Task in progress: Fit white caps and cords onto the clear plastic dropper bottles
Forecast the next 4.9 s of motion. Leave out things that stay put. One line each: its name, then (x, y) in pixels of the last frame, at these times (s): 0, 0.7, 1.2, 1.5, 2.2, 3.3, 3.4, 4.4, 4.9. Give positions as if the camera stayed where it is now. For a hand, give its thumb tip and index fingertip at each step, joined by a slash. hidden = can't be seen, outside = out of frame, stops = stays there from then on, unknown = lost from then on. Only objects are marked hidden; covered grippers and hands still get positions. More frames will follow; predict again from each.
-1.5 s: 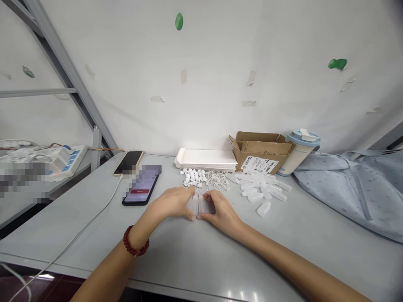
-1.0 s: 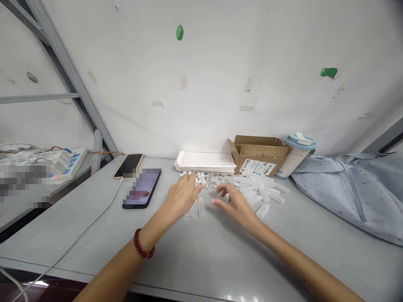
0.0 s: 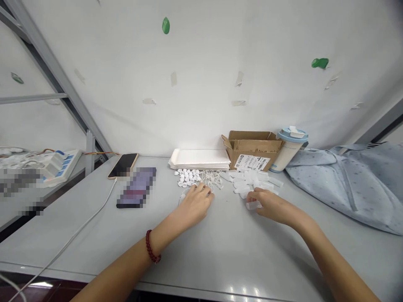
clear plastic dropper bottle: (254, 205) (234, 200) (230, 202) (229, 202) (229, 202) (228, 199) (228, 198) (222, 199) (221, 201)
short white cord: hidden hidden hidden hidden (201, 165) (216, 194) (217, 193) (216, 192) hidden
left hand: (203, 200)/(212, 201) (216, 210)/(217, 215) (206, 200)/(215, 198) (207, 200)/(218, 198) (202, 185)/(204, 161) (218, 191)/(219, 191) (219, 193)/(220, 192) (222, 196)/(221, 199) (214, 196)/(218, 193)
right hand: (264, 209)/(250, 206) (238, 205)/(232, 201) (235, 206)/(228, 203) (234, 206)/(228, 203) (233, 205)/(228, 202) (224, 200)/(226, 196) (225, 199)/(229, 197) (221, 204)/(222, 199) (221, 205)/(217, 194)

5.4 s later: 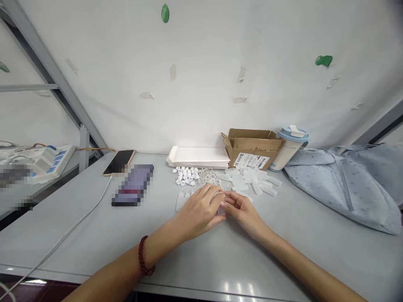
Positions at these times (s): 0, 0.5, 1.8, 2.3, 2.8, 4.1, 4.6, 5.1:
clear plastic dropper bottle: (222, 208) (202, 195) (199, 202) stops
left hand: (223, 215)/(228, 201) (205, 206)/(209, 188) (201, 211)/(205, 198) (197, 201)/(199, 185) (183, 216)/(187, 190) (191, 206)/(185, 185) (198, 193)/(189, 178) (207, 185)/(208, 182)
right hand: (221, 201)/(214, 194) (216, 201)/(207, 195) (211, 193)/(208, 185) (213, 192)/(208, 189) (199, 215)/(205, 205) (202, 200)/(205, 200) unknown

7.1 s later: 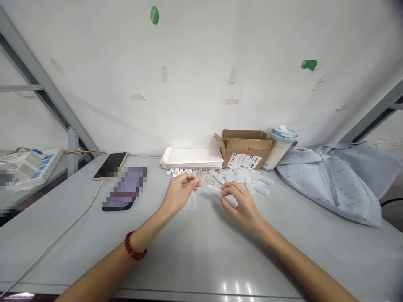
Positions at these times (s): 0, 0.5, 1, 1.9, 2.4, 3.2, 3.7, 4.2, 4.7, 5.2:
clear plastic dropper bottle: (216, 190) (213, 194) (213, 195) (214, 199) (214, 199) (213, 206) (201, 201) (198, 202) (198, 203) (198, 208)
short white cord: (199, 179) (202, 183) (199, 185) (210, 191) hidden hidden hidden hidden hidden hidden
left hand: (201, 178)/(200, 181) (205, 183)/(204, 183) (207, 188)/(206, 187) (211, 196)/(213, 189) (207, 195)/(209, 198) (213, 211)/(218, 201) (199, 211)/(204, 192) (196, 211)/(204, 193) (195, 212)/(205, 194) (208, 193)/(205, 184)
right hand: (225, 197)/(224, 199) (222, 200)/(222, 204) (222, 202)/(222, 205) (218, 207)/(214, 190) (216, 204)/(213, 195) (212, 202)/(209, 197) (209, 212)/(202, 198) (206, 218)/(199, 201) (206, 219)/(200, 204) (212, 207)/(205, 198)

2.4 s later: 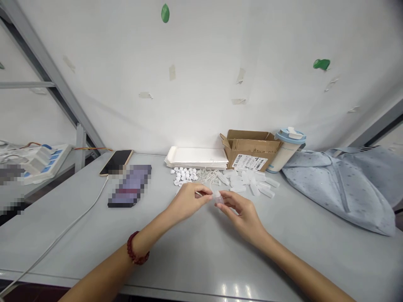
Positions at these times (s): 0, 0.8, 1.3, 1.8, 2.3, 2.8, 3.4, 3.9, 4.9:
clear plastic dropper bottle: (218, 199) (217, 207) (204, 201) (201, 201) (201, 203) (201, 207) (201, 207) (201, 207) hidden
clear plastic dropper bottle: hidden (238, 189) (238, 189) (238, 189) (238, 189) (238, 189) (236, 189) (235, 190) (227, 187)
left hand: (211, 195)/(213, 198) (217, 211)/(222, 201) (203, 211)/(208, 192) (200, 210)/(208, 192) (199, 211)/(208, 194) (212, 192)/(209, 183) (217, 191)/(211, 181) (215, 187)/(208, 171) (216, 191)/(218, 181)
right hand: (220, 204)/(217, 195) (216, 202)/(213, 197) (213, 212)/(206, 197) (210, 217)/(203, 200) (210, 219)/(204, 203) (216, 207)/(209, 197) (246, 192)/(235, 186) (243, 194)/(234, 188) (232, 191)/(228, 181)

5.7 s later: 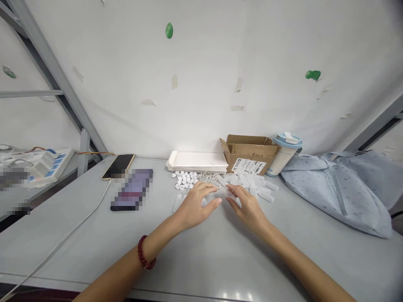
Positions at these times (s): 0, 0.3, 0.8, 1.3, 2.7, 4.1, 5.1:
clear plastic dropper bottle: (224, 193) (223, 193) (224, 196) (223, 200) (214, 206) (210, 209) (210, 210)
left hand: (221, 200)/(222, 191) (220, 201)/(222, 194) (221, 204)/(225, 193) (221, 204)/(225, 194) (216, 215)/(219, 199) (214, 218)/(215, 207) (211, 219)/(214, 202)
right hand: (229, 197)/(224, 187) (229, 197)/(223, 189) (227, 198)/(223, 190) (225, 198)/(219, 193) (218, 207)/(212, 200) (216, 217)/(211, 206) (216, 218)/(209, 206)

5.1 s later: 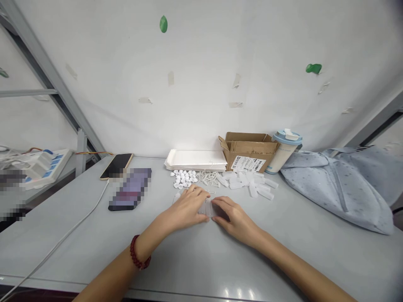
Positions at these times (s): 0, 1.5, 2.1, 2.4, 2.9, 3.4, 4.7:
clear plastic dropper bottle: hidden hidden (231, 192) (226, 199) (222, 200) (222, 203) (217, 201)
short white cord: hidden (213, 172) (211, 184) (216, 191) (215, 191) (218, 200) (213, 196)
left hand: (210, 218)/(213, 200) (212, 174)/(215, 175) (208, 185)/(210, 187) (212, 193)/(218, 192) (211, 194)/(218, 194) (217, 202)/(221, 202) (217, 198)/(214, 204)
right hand: (215, 217)/(208, 204) (225, 192)/(220, 189) (231, 195)/(227, 190) (227, 203)/(223, 199) (223, 205)/(220, 202) (221, 206)/(219, 206) (220, 207)/(215, 200)

